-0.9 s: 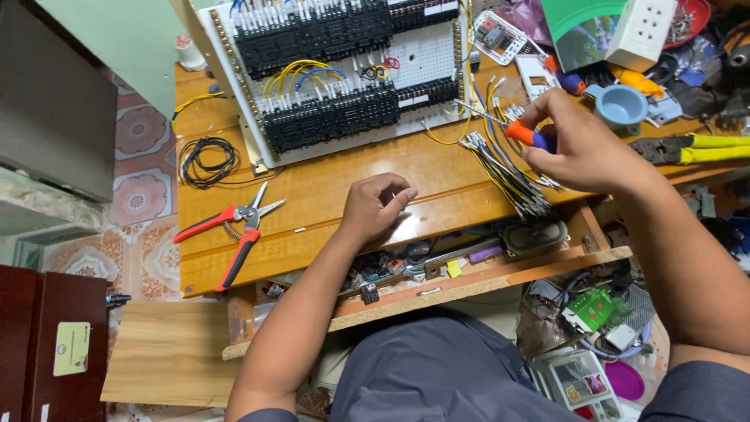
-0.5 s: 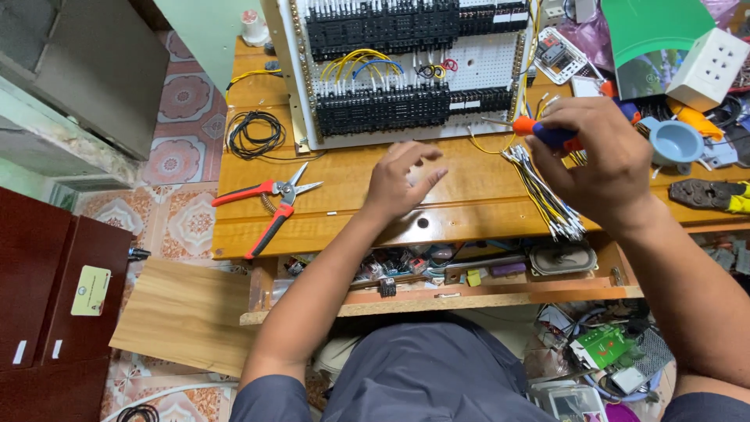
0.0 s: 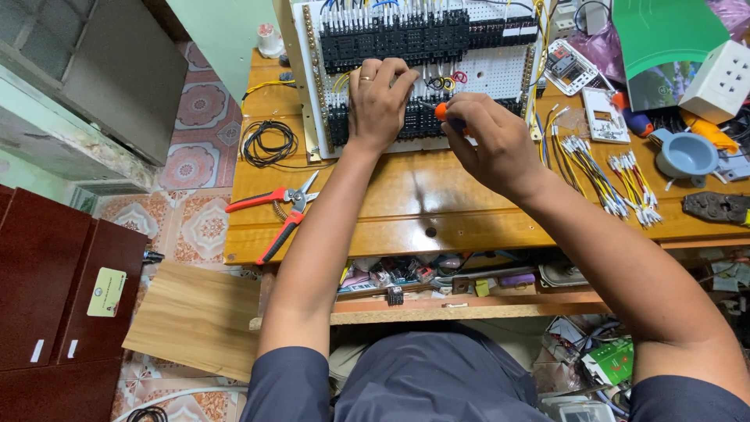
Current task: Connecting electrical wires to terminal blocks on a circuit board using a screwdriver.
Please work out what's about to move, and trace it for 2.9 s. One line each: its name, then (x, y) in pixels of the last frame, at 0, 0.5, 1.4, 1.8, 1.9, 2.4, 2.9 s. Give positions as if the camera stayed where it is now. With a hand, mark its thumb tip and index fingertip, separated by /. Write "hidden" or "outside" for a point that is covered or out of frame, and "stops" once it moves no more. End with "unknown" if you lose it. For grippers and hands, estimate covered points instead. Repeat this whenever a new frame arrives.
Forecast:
orange and blue screwdriver: (443, 113) (434, 111) (418, 119) (419, 115) (420, 115) (423, 114) (427, 110)
left hand: (410, 77)/(413, 76) (418, 80)/(402, 80) (409, 76)/(399, 85) (409, 75)/(399, 84) (405, 72)/(397, 80) (389, 71)/(384, 73) (369, 81)/(367, 80)
right hand: (448, 122)/(452, 119) (437, 117)/(439, 115) (423, 133)/(411, 127) (426, 131)/(421, 129) (424, 133)/(419, 137) (436, 133)/(430, 129) (422, 129)/(424, 116)

